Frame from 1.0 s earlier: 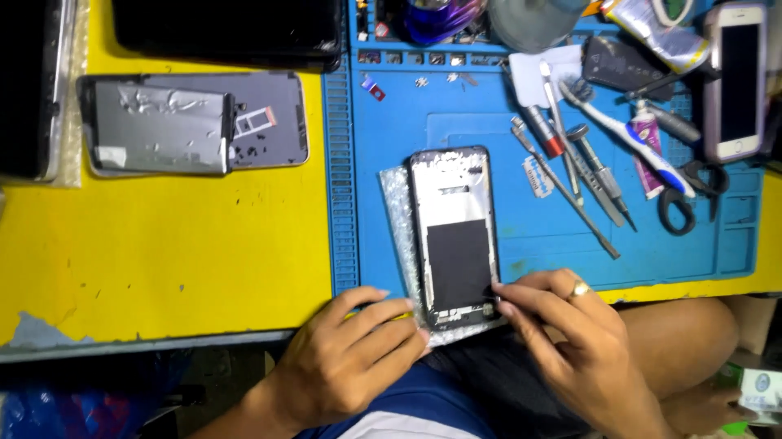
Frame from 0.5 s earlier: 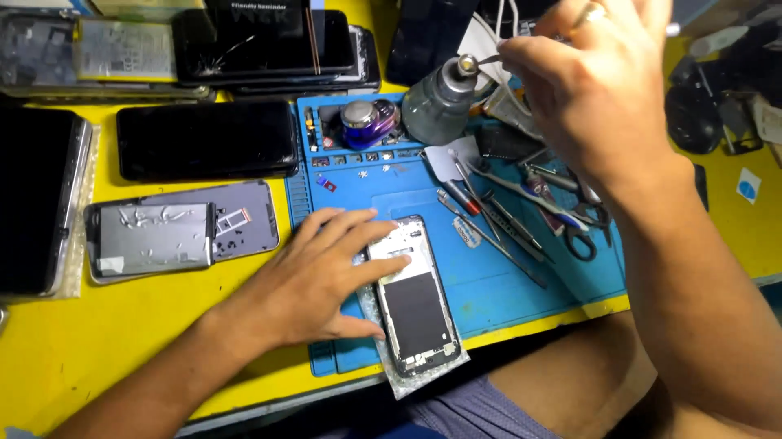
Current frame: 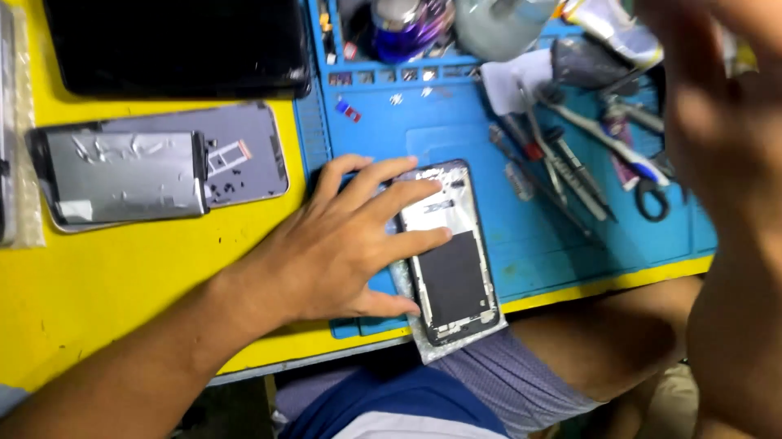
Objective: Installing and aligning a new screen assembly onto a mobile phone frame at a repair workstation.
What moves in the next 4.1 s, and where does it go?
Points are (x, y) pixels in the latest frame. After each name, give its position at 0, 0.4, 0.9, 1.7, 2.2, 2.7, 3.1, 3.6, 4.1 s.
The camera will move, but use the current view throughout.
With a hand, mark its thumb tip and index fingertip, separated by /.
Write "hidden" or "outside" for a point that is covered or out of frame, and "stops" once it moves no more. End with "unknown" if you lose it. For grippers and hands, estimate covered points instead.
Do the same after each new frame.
thin metal craft knife: (591, 177) (496, 298) (489, 292) (483, 287) (481, 283) (478, 279) (476, 263) (475, 256) (473, 255)
left hand: (410, 313)/(441, 236) (413, 326)/(437, 223) (413, 326)/(432, 222) (414, 324)/(429, 221) stops

